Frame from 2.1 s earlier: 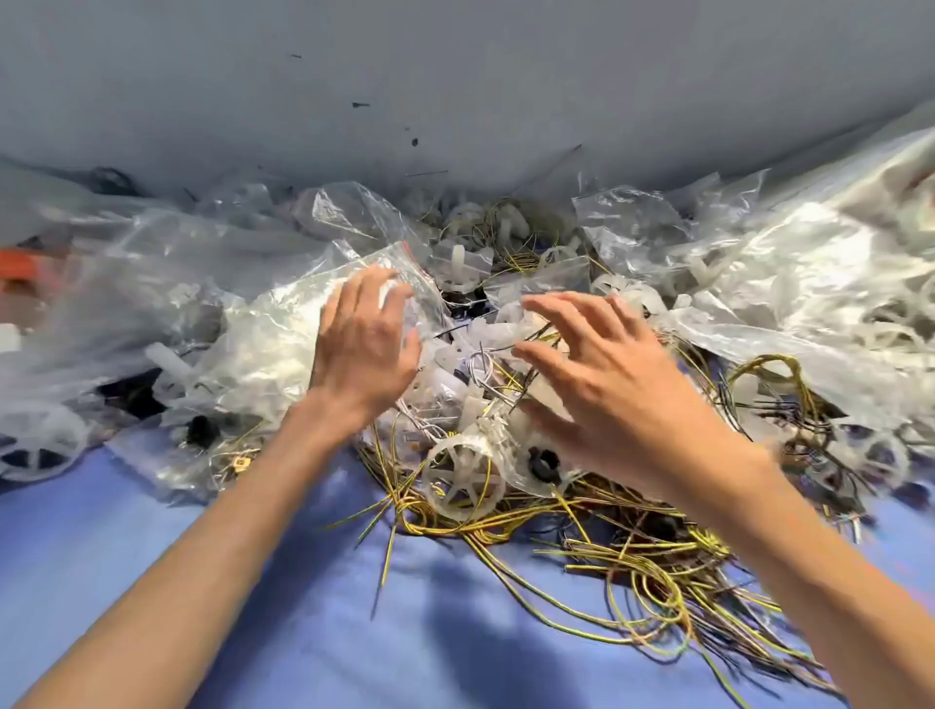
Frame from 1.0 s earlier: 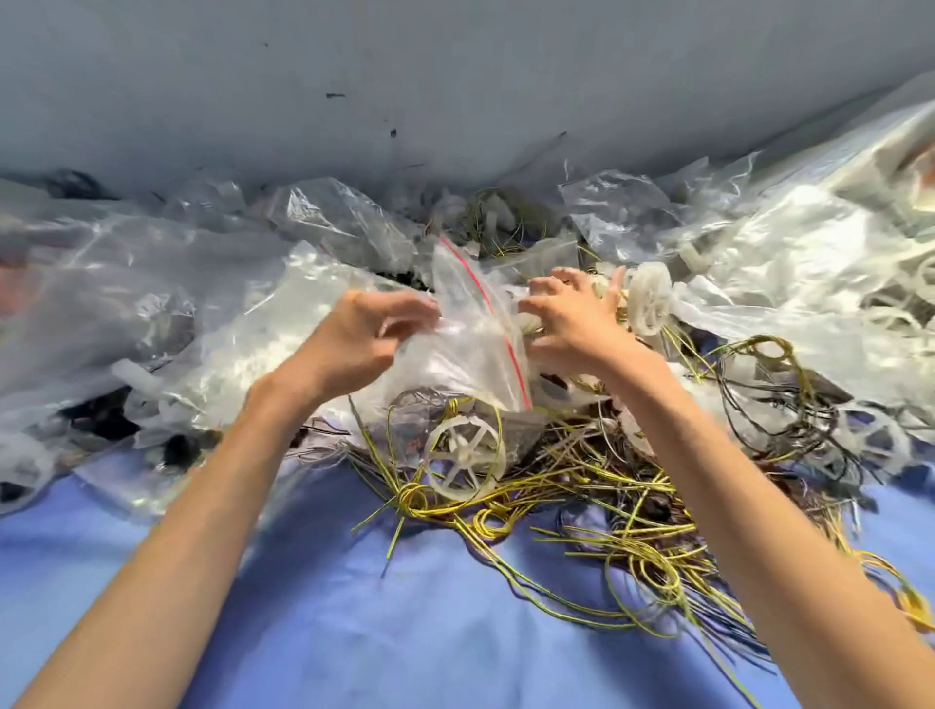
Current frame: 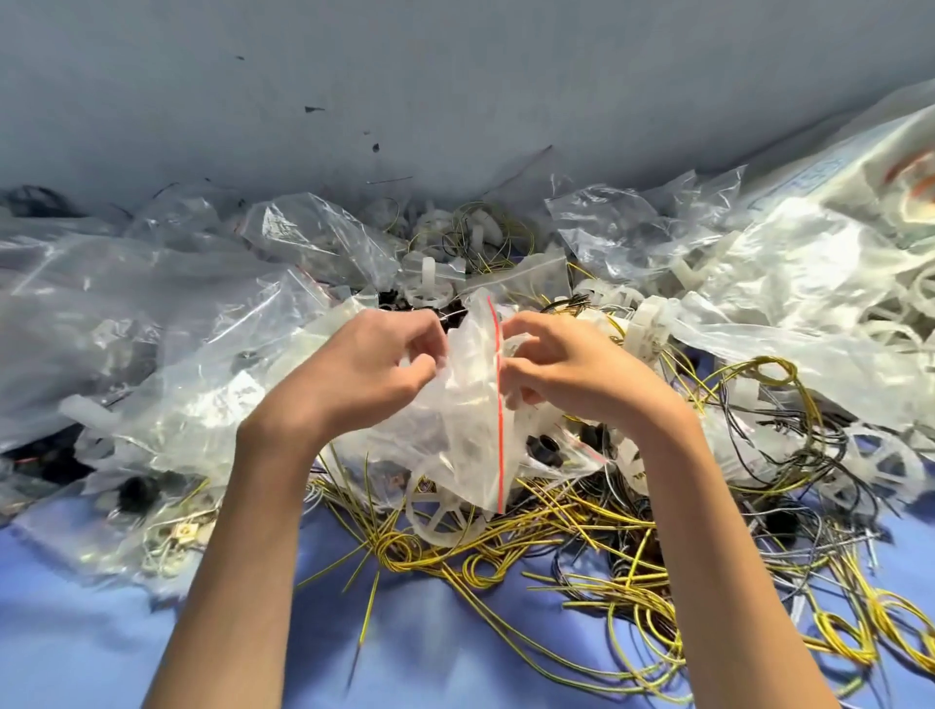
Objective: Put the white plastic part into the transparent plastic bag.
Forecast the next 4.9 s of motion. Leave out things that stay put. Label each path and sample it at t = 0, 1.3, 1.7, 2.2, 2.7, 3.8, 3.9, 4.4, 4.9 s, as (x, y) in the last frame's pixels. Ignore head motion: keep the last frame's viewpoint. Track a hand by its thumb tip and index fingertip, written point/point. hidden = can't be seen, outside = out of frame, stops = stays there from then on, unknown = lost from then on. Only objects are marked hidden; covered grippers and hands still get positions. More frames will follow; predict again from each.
clear zip bag with red strip: (446, 417) (435, 415) (445, 421) (442, 403) (428, 388) (426, 423) (433, 421) (440, 414) (436, 421)
white plastic wheel: hidden (587, 351) (582, 345) (599, 320) (534, 352) (537, 331) (537, 330) (516, 341) (502, 356)
left hand: (428, 356)/(443, 368) (421, 351)/(435, 354) (433, 354)/(444, 356) (422, 336)/(431, 338) (405, 310)/(410, 321) (496, 315)/(509, 314) (495, 316)/(508, 319) (455, 303)/(480, 310) (459, 284)/(473, 290)
right hand: (490, 361)/(483, 354) (563, 356)/(586, 297) (541, 359)/(570, 297) (552, 320)/(577, 265) (513, 355)/(501, 314) (481, 352)/(489, 283) (486, 346)/(493, 277) (495, 393)/(489, 287) (471, 410)/(460, 298)

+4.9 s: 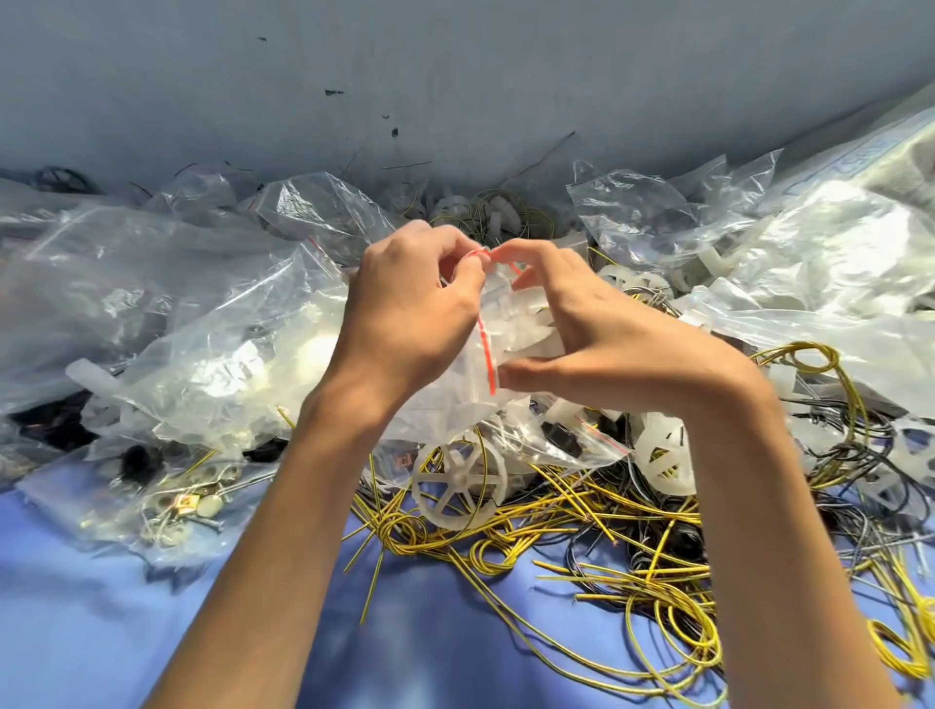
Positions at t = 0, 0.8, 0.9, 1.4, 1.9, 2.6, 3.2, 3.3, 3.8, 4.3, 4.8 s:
clear zip bag with red strip: (446, 383) (439, 374) (437, 378) (451, 396) (426, 365) (403, 457) (372, 498) (372, 485) (385, 484) (410, 489) (397, 501)
white plastic wheel: (519, 319) (481, 315) (480, 316) (413, 356) (363, 387) (310, 479) (288, 567) (306, 561) (304, 553) (322, 551) (328, 542)
white plastic wheel: (681, 311) (681, 311) (681, 311) (681, 311) (681, 311) (681, 311) (681, 311) (681, 311) (685, 323) (686, 328) (592, 297)
left hand: (475, 244)/(490, 252) (446, 221)/(464, 229) (442, 217)/(457, 225) (469, 210)/(471, 220) (364, 357)/(377, 345) (414, 423)/(394, 365) (419, 401)/(386, 372) (445, 342)/(434, 293) (427, 382)/(414, 392) (468, 392)/(431, 391) (463, 400)/(496, 380)
right hand: (484, 375)/(475, 258) (482, 330)/(505, 257) (477, 331)/(501, 298) (455, 339)/(433, 305) (487, 406)/(456, 284) (496, 468)/(437, 313) (486, 514)/(400, 344) (478, 514)/(393, 361) (532, 379)/(527, 285) (630, 346)/(686, 317) (586, 383)/(563, 242)

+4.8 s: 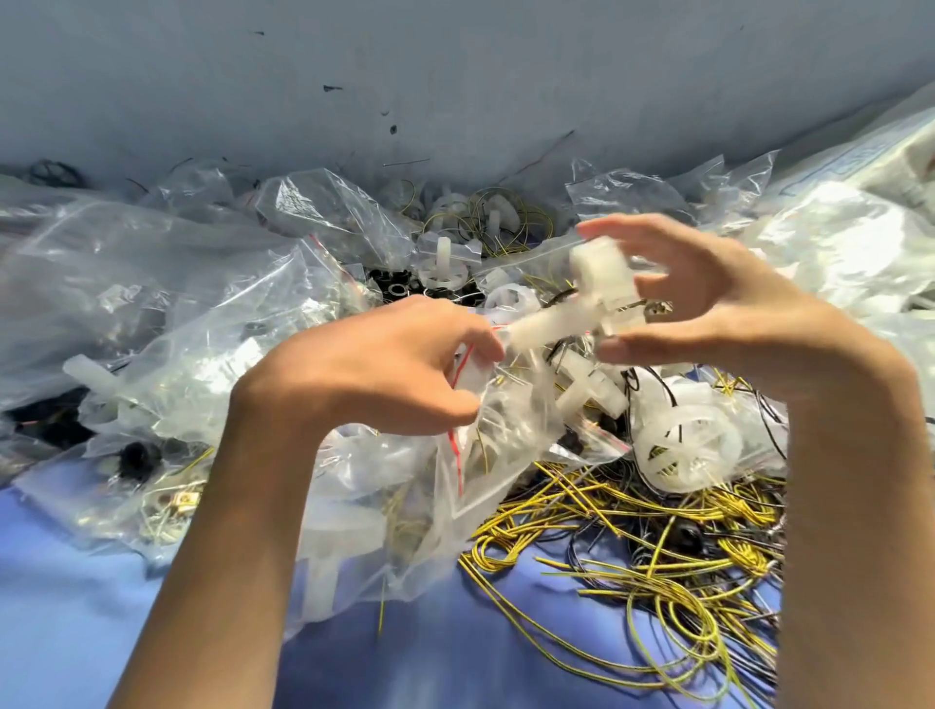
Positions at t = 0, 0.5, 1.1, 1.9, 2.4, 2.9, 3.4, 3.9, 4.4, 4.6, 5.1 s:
clear zip bag with red strip: (402, 497) (402, 490) (413, 471) (431, 415) (431, 421) (443, 439) (431, 446) (419, 413) (420, 395) (436, 374) (443, 389)
white plastic wheel: (333, 538) (353, 529) (352, 522) (365, 465) (366, 463) (378, 466) (371, 466) (364, 455) (355, 452) (356, 435) (370, 470)
white plastic wheel: (602, 292) (541, 360) (473, 421) (446, 415) (447, 418) (467, 436) (468, 446) (442, 406) (428, 403) (422, 396) (436, 425)
white plastic wheel: (687, 446) (687, 446) (687, 446) (687, 446) (697, 414) (585, 323) (531, 325) (493, 285) (501, 331) (484, 358) (487, 375)
left hand: (467, 396)/(500, 376) (456, 353)/(519, 345) (453, 316)/(507, 313) (468, 300)/(485, 250) (478, 315)/(504, 274) (583, 269)/(491, 351) (588, 374)/(550, 331) (527, 278)/(517, 292) (463, 265)/(479, 224) (446, 256)/(474, 188) (463, 272)/(460, 270)
right hand: (594, 378)/(569, 238) (528, 431)/(492, 308) (485, 410)/(479, 307) (657, 430)/(644, 386) (686, 383)/(666, 363) (604, 274)/(591, 285) (515, 255)/(529, 298) (524, 328)/(510, 309) (526, 300)/(525, 313) (517, 303)/(533, 331) (577, 210)/(523, 296)

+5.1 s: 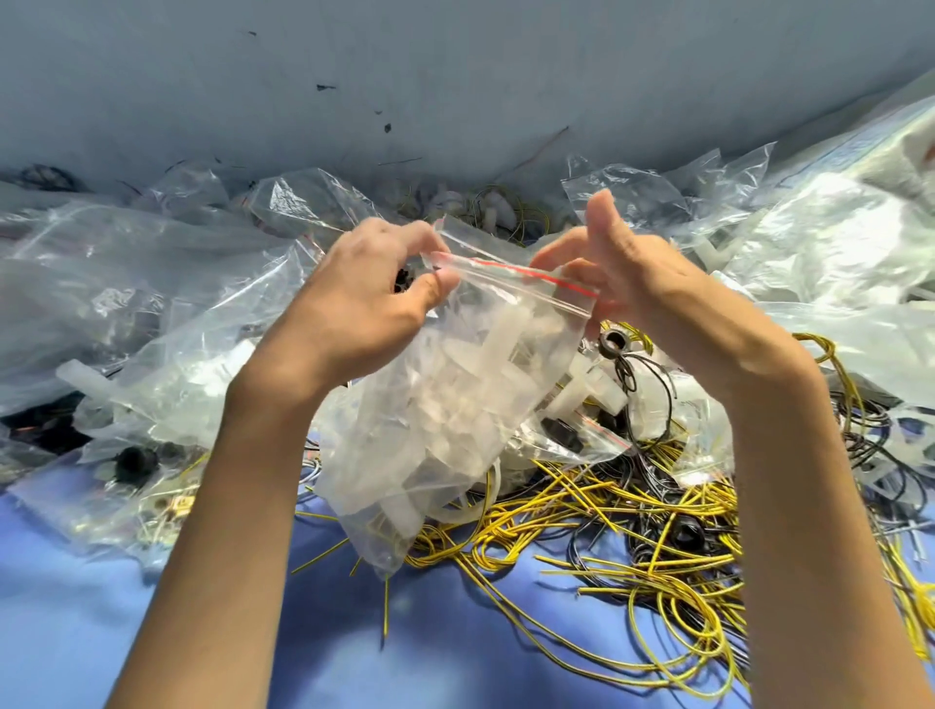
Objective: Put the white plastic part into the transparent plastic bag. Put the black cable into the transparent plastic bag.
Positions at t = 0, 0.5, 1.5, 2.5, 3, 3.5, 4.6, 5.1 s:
clear zip bag with red strip: (438, 387) (441, 429) (454, 491) (453, 489) (471, 498) (471, 498) (471, 498) (462, 478)
white plastic wheel: (365, 471) (358, 491) (351, 537) (350, 539) (367, 536) (367, 536) (367, 536) (359, 536)
white plastic wheel: (431, 424) (438, 458) (427, 528) (435, 530) (439, 532) (439, 532) (439, 532) (436, 522)
white plastic wheel: (482, 373) (492, 415) hidden hidden hidden hidden hidden hidden
black cable: hidden hidden (572, 327) (619, 291) (579, 251) (541, 256) (548, 305) (472, 383)
left hand: (458, 269)/(455, 268) (496, 303)/(500, 303) (484, 459)/(450, 424) (502, 441)/(513, 353) (562, 340)/(566, 267) (534, 270)/(532, 283) (553, 334)/(515, 350) (473, 301)/(509, 305)
right hand: (570, 204)/(518, 293) (518, 372)/(535, 377) (554, 341)/(526, 301) (605, 250)/(597, 278) (652, 142)/(628, 182) (642, 175)/(682, 143) (590, 263)/(552, 264) (509, 353)/(479, 358)

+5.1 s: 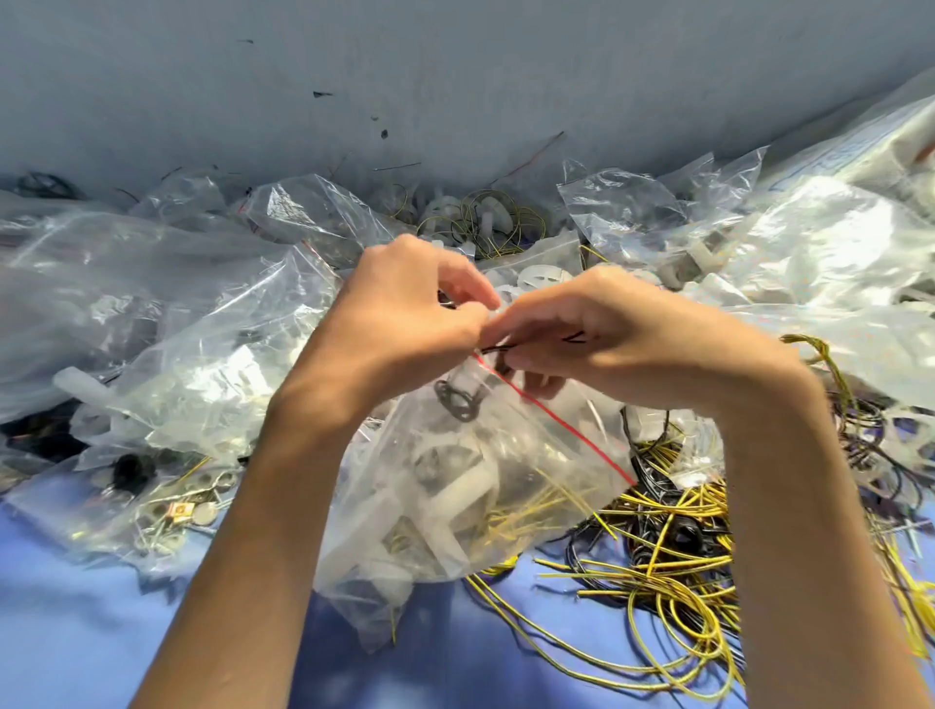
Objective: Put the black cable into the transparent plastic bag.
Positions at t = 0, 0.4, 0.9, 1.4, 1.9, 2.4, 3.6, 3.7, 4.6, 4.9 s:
clear zip bag with red strip: (460, 482) (440, 462) (452, 465) (423, 517) (331, 478) (338, 520) stops
white plastic wheel: (358, 541) (358, 539) (360, 541) (306, 648) hidden hidden hidden hidden hidden hidden
white plastic wheel: (435, 526) (418, 516) (429, 524) (422, 590) hidden hidden hidden hidden hidden hidden
black cable: (470, 387) (457, 437) (463, 441) (487, 488) (335, 500) (344, 543) stops
grey cable: hidden hidden hidden hidden (472, 358) (472, 358) (506, 343) (503, 340) (401, 239) (276, 143)
left hand: (471, 306)/(506, 309) (467, 262)/(509, 250) (449, 451)/(422, 425) (468, 408)/(424, 440) (348, 448)/(311, 433) (437, 374)/(432, 352) (491, 350)/(505, 336) (484, 328)/(500, 321) (351, 193)/(354, 190) (261, 164)/(234, 154)
right hand: (506, 357)/(476, 362) (493, 396)/(463, 407) (463, 378)/(431, 367) (445, 376)/(417, 344) (480, 396)/(478, 372) (480, 444)/(455, 403) (561, 216)/(546, 263) (567, 214)/(545, 255) (470, 333)/(457, 259) (474, 291)/(465, 214)

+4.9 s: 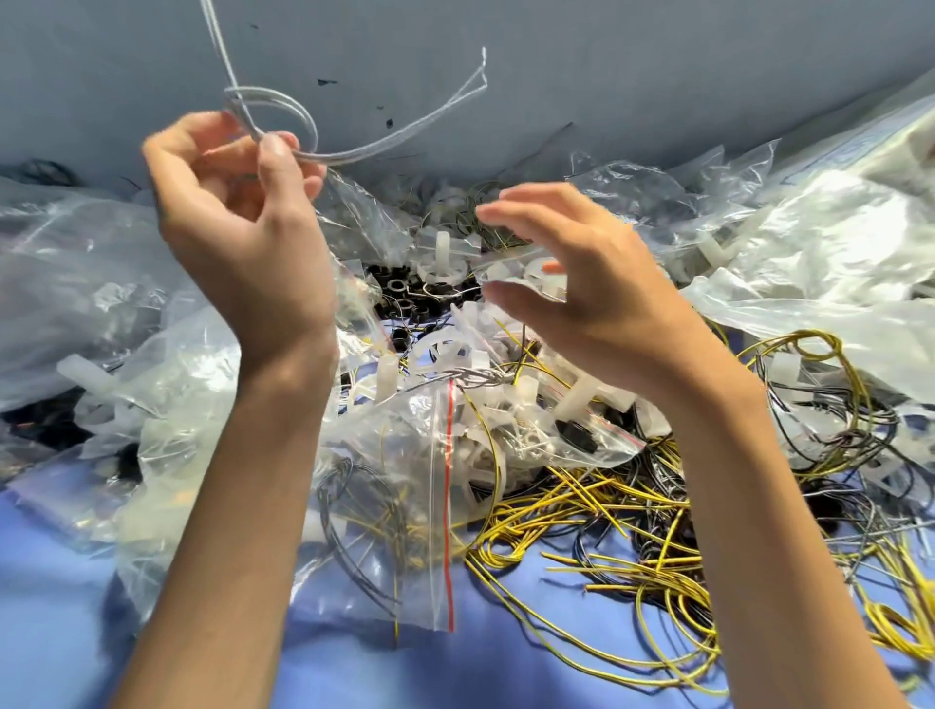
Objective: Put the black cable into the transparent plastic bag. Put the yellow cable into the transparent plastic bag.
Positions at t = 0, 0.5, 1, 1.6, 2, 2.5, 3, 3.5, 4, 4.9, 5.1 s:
clear zip bag with red strip: (343, 504) (343, 504) (343, 504) (358, 516) (361, 482) (400, 426) (383, 411) (359, 407) (364, 411) (416, 438) (416, 438)
black cable: (348, 534) (348, 534) (348, 534) (354, 538) (370, 505) (436, 446) (412, 438) (386, 426) (398, 431) (401, 441) (401, 441)
grey cable: (285, 124) (500, 239) (486, 296) (520, 332) (480, 406) (412, 355) (335, 423) (313, 419) (320, 426) hidden hidden
yellow cable: hidden hidden (510, 533) (510, 533) (510, 533) (510, 533) (510, 533) (510, 533) (496, 491) (575, 210) (551, 206)
left hand: (269, 146)/(242, 135) (473, 232)/(494, 205) (452, 293)/(482, 270) (479, 418)/(440, 397) (432, 349)/(431, 347) (428, 243)/(430, 226) (363, 237)/(382, 234) (313, 231)/(336, 234) (342, 241)/(363, 244) (538, 256)/(542, 258) (516, 241)/(528, 236)
right hand: (485, 281)/(476, 202) (473, 277)/(500, 150) (497, 287)/(487, 284) (552, 305)/(528, 310) (515, 365)/(497, 379) (470, 366)/(426, 358) (501, 355)/(494, 373) (522, 528)/(514, 513) (508, 443)/(508, 457) (678, 148)/(663, 153) (622, 185)/(600, 123)

